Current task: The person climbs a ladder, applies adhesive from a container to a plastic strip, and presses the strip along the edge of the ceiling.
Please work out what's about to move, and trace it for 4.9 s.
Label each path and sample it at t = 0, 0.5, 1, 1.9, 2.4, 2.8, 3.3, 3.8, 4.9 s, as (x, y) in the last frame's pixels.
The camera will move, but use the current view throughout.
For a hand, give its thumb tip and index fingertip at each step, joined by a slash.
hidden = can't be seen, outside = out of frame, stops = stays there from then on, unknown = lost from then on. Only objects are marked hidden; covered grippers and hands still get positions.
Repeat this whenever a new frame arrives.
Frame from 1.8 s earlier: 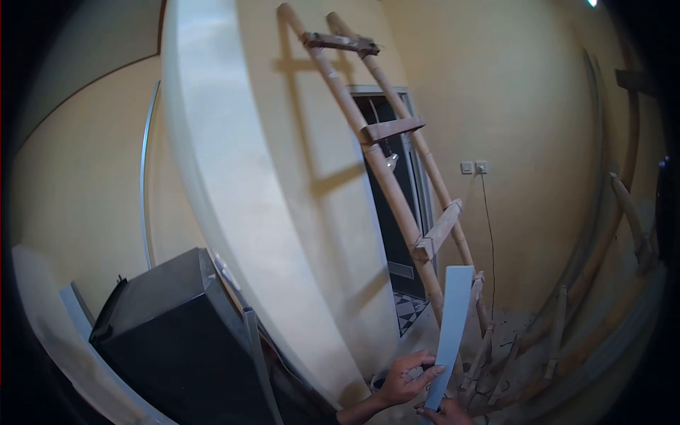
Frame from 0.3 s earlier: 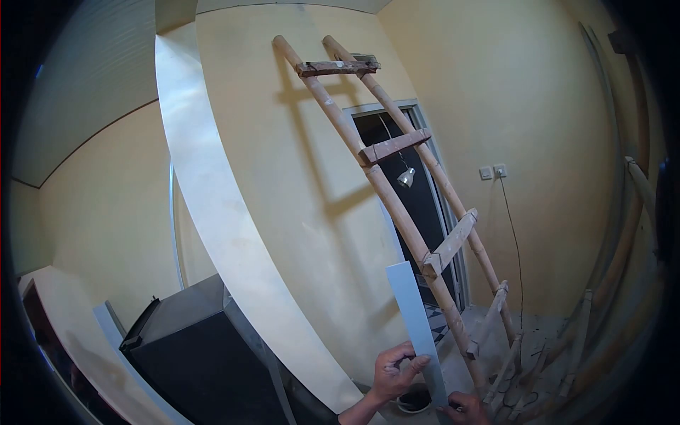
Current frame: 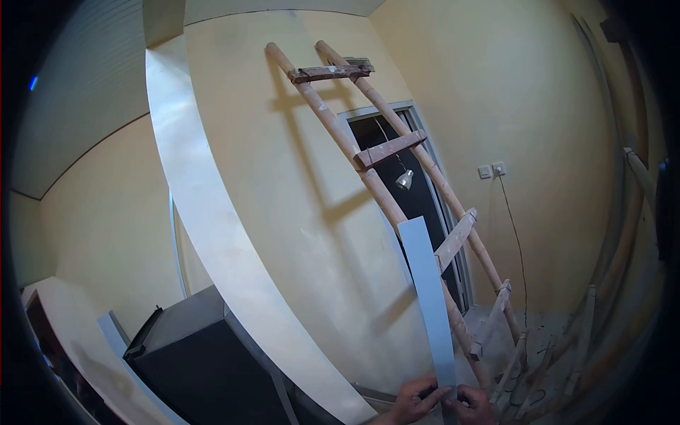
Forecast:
long light-grey plastic trim strip: (440, 340) (464, 336) (497, 327) (503, 306) (516, 297) (528, 289) (543, 277) (479, 321) (414, 325)
left hand: (444, 389)/(446, 385) (460, 401)/(456, 402) (476, 396)/(482, 393) outside unknown
right hand: (448, 401)/(455, 403) (466, 370)/(460, 366) (491, 232)/(487, 233) (511, 158)/(512, 163) unknown

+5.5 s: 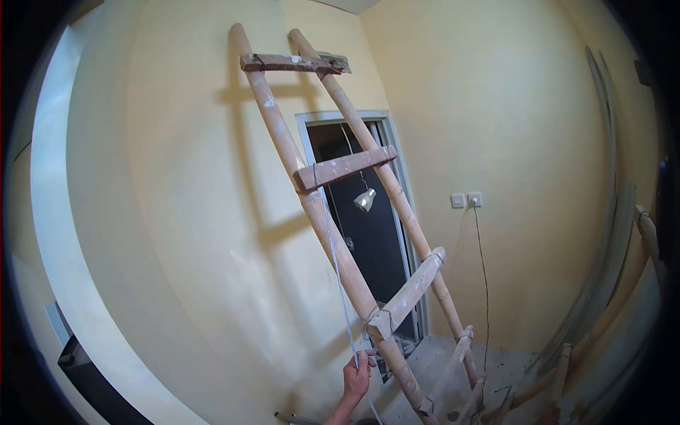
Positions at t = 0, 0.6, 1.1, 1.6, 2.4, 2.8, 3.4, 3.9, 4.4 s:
long light-grey plastic trim strip: (353, 345) (331, 336) (325, 287) (330, 294) (300, 239) (293, 247) (286, 219) (244, 153) (284, 48)
left hand: (363, 351)/(374, 353) (344, 329)/(345, 338) (346, 275)/(334, 272) (353, 282)/(341, 279) (317, 233)/(311, 230) (314, 248)/(300, 250) (323, 231)/(316, 235) (268, 158)/(269, 170) (290, 45)/(286, 54)
right hand: (545, 416)/(555, 408) (542, 418)/(553, 404) (534, 423)/(546, 408) outside/(540, 416) (510, 348)/(516, 335) (430, 192)/(428, 185) (365, 135)/(368, 126) stops

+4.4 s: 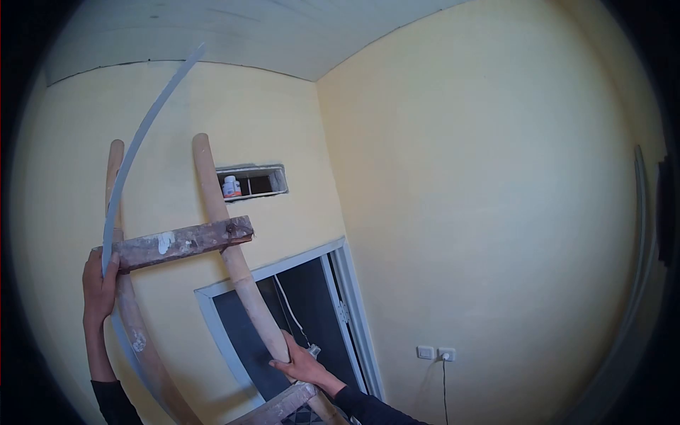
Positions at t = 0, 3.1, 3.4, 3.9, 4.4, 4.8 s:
long light-grey plastic trim strip: (107, 255) hidden (160, 189) (134, 210) (135, 169) (175, 159)

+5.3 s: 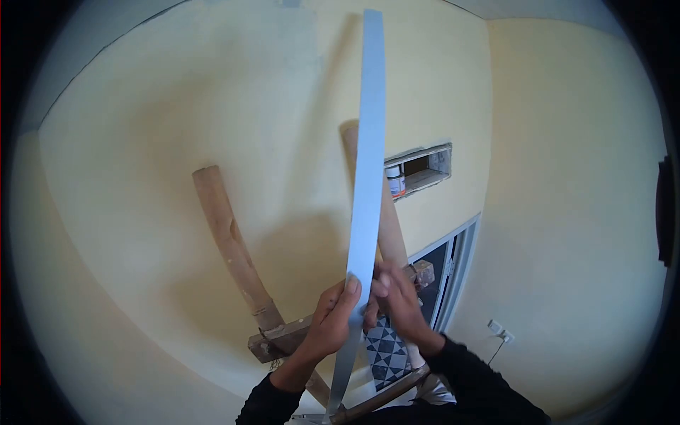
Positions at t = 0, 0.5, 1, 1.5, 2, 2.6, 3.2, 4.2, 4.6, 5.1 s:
long light-grey plastic trim strip: (360, 271) (423, 282) (420, 336) (338, 366) (357, 204) (538, 207) (502, 180) (394, 127) (276, 64) (232, 13)
left hand: (351, 276)/(383, 287) (409, 283)/(416, 247) (385, 362)/(391, 318) (309, 388)/(316, 339) (310, 201)/(286, 186) (310, 265)/(313, 242) (349, 324)/(358, 288) (307, 349)/(294, 326) (90, 206)/(85, 198) (104, 78)/(88, 79)
right hand: (379, 277)/(366, 267) (365, 376)/(355, 371) (444, 303)/(426, 282) (516, 228)/(489, 211) (454, 289)/(490, 245) (535, 222)/(529, 235) (504, 145)/(488, 135) outside outside/(445, 4) outside/(434, 9)

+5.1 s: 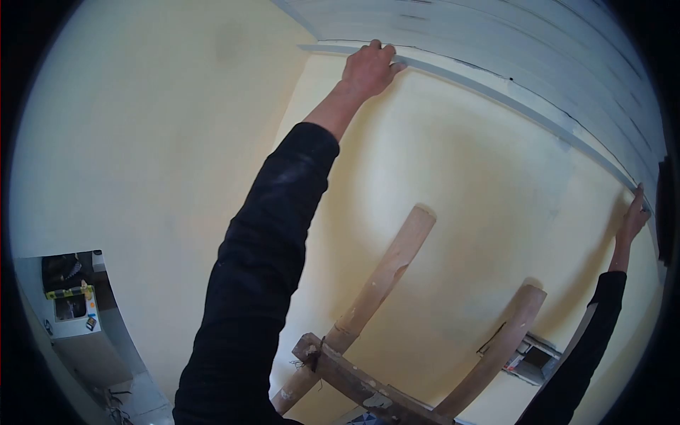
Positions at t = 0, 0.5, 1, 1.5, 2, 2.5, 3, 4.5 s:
long light-grey plastic trim strip: (515, 104) (506, 85) (501, 84) (497, 85) (495, 86) (495, 80) (500, 77) (532, 99)
left hand: (405, 62)/(390, 51) (417, 59)/(393, 41) (412, 59)/(390, 46) (405, 59)/(368, 41) (403, 59)/(364, 43) (402, 62)/(366, 44) (397, 54)/(357, 44) (428, 67)/(369, 52)
right hand: (638, 182)/(640, 202) (636, 173)/(646, 183) (631, 168)/(642, 181) (625, 168)/(640, 180) (616, 169)/(639, 178) (625, 174)/(641, 189) (631, 183)/(646, 195) (566, 119)/(612, 146)

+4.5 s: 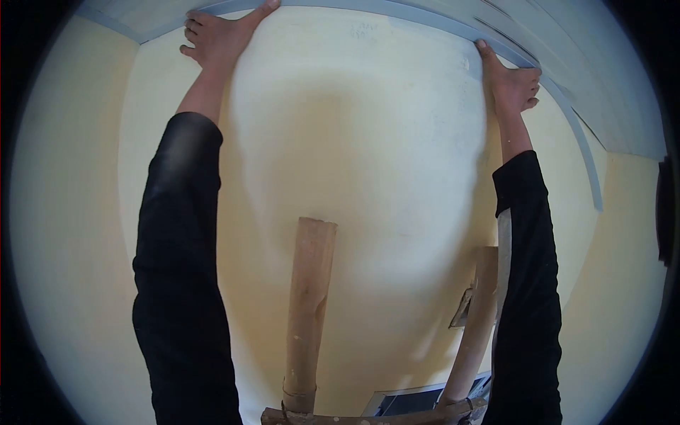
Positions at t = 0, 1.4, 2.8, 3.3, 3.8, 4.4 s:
long light-grey plastic trim strip: (436, 21) (385, 15) (443, 30) (438, 31) (443, 29) (408, 4)
left hand: (275, 7)/(191, 14) (270, 16)/(193, 26) (283, 13)/(211, 21) (293, 17)/(211, 21) (276, 11)/(203, 18) outside/(203, 1)
right hand: (478, 43)/(538, 69) (485, 57)/(524, 60) (489, 70)/(511, 57) (486, 69)/(496, 49) (483, 61)/(485, 42) (427, 34)/(421, 17)

